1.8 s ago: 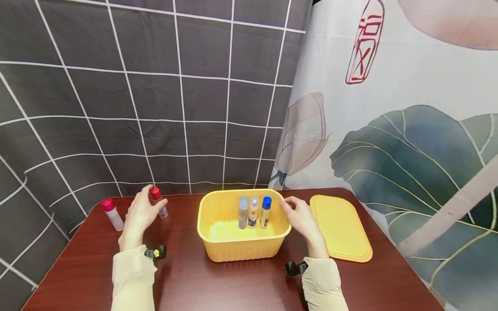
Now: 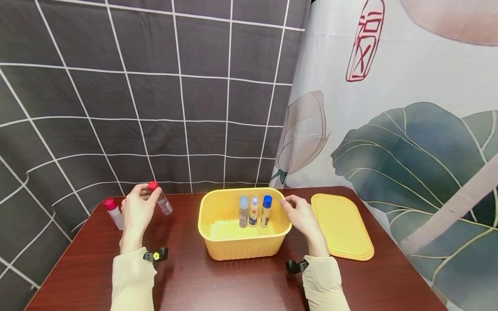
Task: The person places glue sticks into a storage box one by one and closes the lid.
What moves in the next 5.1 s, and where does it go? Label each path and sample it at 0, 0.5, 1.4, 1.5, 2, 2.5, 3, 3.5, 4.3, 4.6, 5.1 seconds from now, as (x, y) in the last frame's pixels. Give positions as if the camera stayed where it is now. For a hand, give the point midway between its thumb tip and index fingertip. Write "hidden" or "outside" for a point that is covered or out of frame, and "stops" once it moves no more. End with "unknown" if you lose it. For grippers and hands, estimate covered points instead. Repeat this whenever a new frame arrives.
clear glue stick with red cap: (161, 198) (163, 194) (195, 196) (199, 196) (218, 199) (228, 203) (231, 207) (232, 211) stops
left hand: (156, 187) (157, 183) (196, 186) (201, 186) (225, 189) (233, 195) (235, 201) (235, 204) stops

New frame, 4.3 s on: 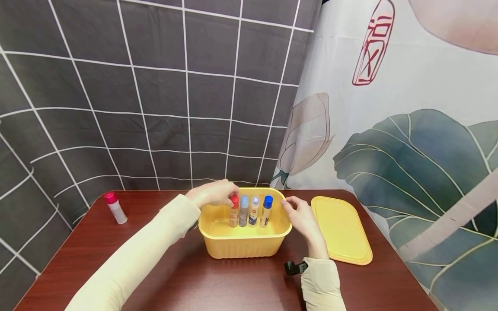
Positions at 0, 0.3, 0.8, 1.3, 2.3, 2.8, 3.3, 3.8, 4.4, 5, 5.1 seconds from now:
left hand: (237, 205) (237, 205) (238, 204) (243, 201) (214, 192) (191, 186) (163, 187) (136, 191) (114, 196) stops

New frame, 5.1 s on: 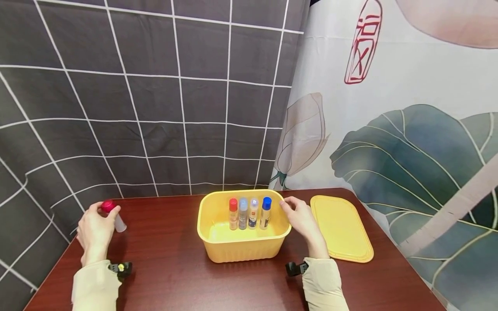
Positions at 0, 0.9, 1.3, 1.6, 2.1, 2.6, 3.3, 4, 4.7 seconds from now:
white glue stick with crimson cap: (114, 216) (123, 210) (136, 204) (147, 203) (163, 202) (184, 200) (214, 201) (219, 209) (221, 213)
left hand: (110, 205) (118, 198) (131, 192) (144, 191) (162, 191) (186, 189) (221, 193) (223, 205) (224, 208)

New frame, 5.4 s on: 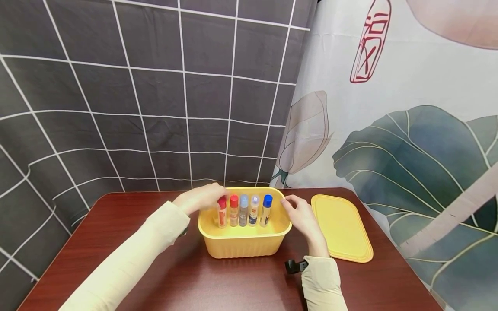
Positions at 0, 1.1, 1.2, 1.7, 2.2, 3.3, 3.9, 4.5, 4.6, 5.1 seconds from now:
left hand: (225, 206) (228, 203) (227, 202) (219, 196) (207, 202) stops
right hand: (285, 201) (285, 200) (285, 200) (285, 200) (285, 200) (289, 197) (303, 203) (351, 221) (356, 224) (367, 234)

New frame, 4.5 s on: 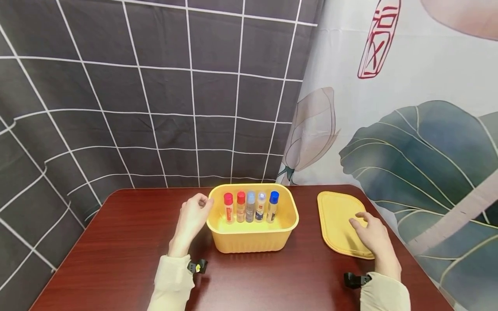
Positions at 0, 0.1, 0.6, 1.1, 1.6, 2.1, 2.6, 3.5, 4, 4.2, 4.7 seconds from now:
yellow plastic box lid: (349, 225) (349, 225) (349, 225) (347, 225) (347, 225) (347, 222) (352, 213) (337, 176) (319, 176) (306, 177) (280, 183)
right hand: (357, 218) (363, 221) (374, 231) (370, 236) (367, 241) (367, 237) (372, 216) (363, 191) (345, 195) (332, 196) (312, 200)

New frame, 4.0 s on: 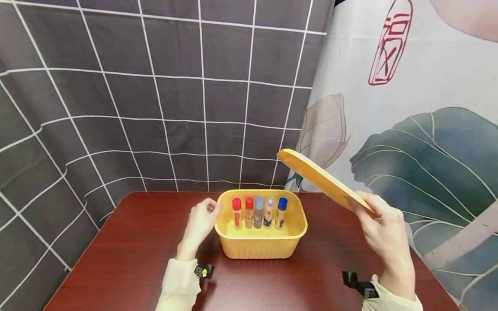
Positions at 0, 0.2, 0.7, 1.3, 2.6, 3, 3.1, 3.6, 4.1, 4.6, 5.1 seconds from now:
yellow plastic box lid: (327, 183) (313, 184) (286, 189) (268, 197) (251, 202) (255, 198) (255, 199) (262, 201) (265, 203) (265, 204) (262, 208)
left hand: (223, 207) (223, 208) (222, 208) (213, 196) (211, 195) (211, 194) (212, 195) (218, 197) (223, 198) stops
right hand: (355, 202) (341, 203) (319, 207) (296, 212) (279, 221) (309, 207) (314, 204) (322, 196) (314, 198) (312, 196) (308, 201)

